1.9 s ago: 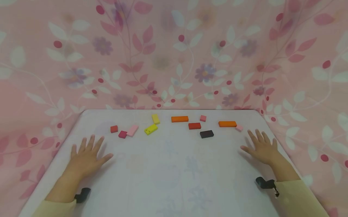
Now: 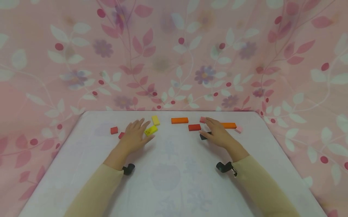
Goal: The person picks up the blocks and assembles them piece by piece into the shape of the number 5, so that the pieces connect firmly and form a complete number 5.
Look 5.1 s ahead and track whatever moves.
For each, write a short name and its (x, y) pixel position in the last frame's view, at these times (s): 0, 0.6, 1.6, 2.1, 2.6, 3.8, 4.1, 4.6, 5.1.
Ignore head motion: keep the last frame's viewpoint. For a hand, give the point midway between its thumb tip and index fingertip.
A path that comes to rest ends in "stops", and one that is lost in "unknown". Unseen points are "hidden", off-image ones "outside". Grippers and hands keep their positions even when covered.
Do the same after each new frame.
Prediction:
pale yellow block: (156, 121) (156, 121) (156, 121) (156, 121) (156, 120) (162, 123) (163, 125) (163, 126) (164, 128)
left hand: (150, 129) (155, 124) (157, 116) (156, 116) (156, 118) (163, 123) stops
right hand: (200, 126) (190, 122) (184, 117) (181, 117) (181, 119) (178, 122) stops

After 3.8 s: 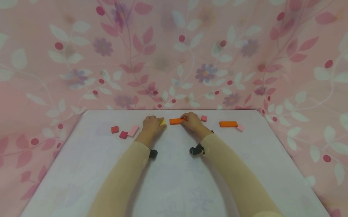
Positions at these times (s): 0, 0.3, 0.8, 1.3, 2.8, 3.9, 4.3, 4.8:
right hand: (179, 121) (178, 122) (177, 123) (178, 122) (180, 122) (180, 121) (181, 120) (191, 117)

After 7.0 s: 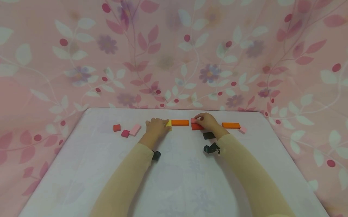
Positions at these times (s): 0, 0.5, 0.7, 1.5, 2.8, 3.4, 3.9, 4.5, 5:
left hand: (169, 124) (169, 124) (169, 125) (169, 124) (169, 125) (169, 125) (169, 124) (167, 125) (161, 122)

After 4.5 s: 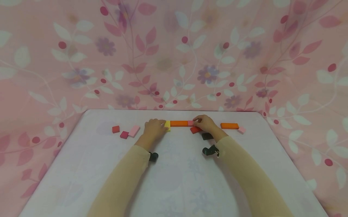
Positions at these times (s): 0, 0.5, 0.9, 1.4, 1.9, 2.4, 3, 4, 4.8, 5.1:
bright yellow block: hidden hidden (155, 129) (154, 129) (154, 129) (154, 131) (158, 133) (166, 136) stops
long orange block: (229, 126) (229, 126) (229, 126) (229, 126) (230, 126) (229, 126) (225, 127) (203, 132) (188, 139) (186, 140)
left hand: (166, 125) (160, 123) (154, 127) (150, 130) (150, 132) (151, 134) (155, 138) (164, 140) stops
right hand: (192, 122) (198, 121) (208, 123) (221, 124) (227, 125) (226, 126) (223, 128) (201, 133) (185, 141) (182, 142)

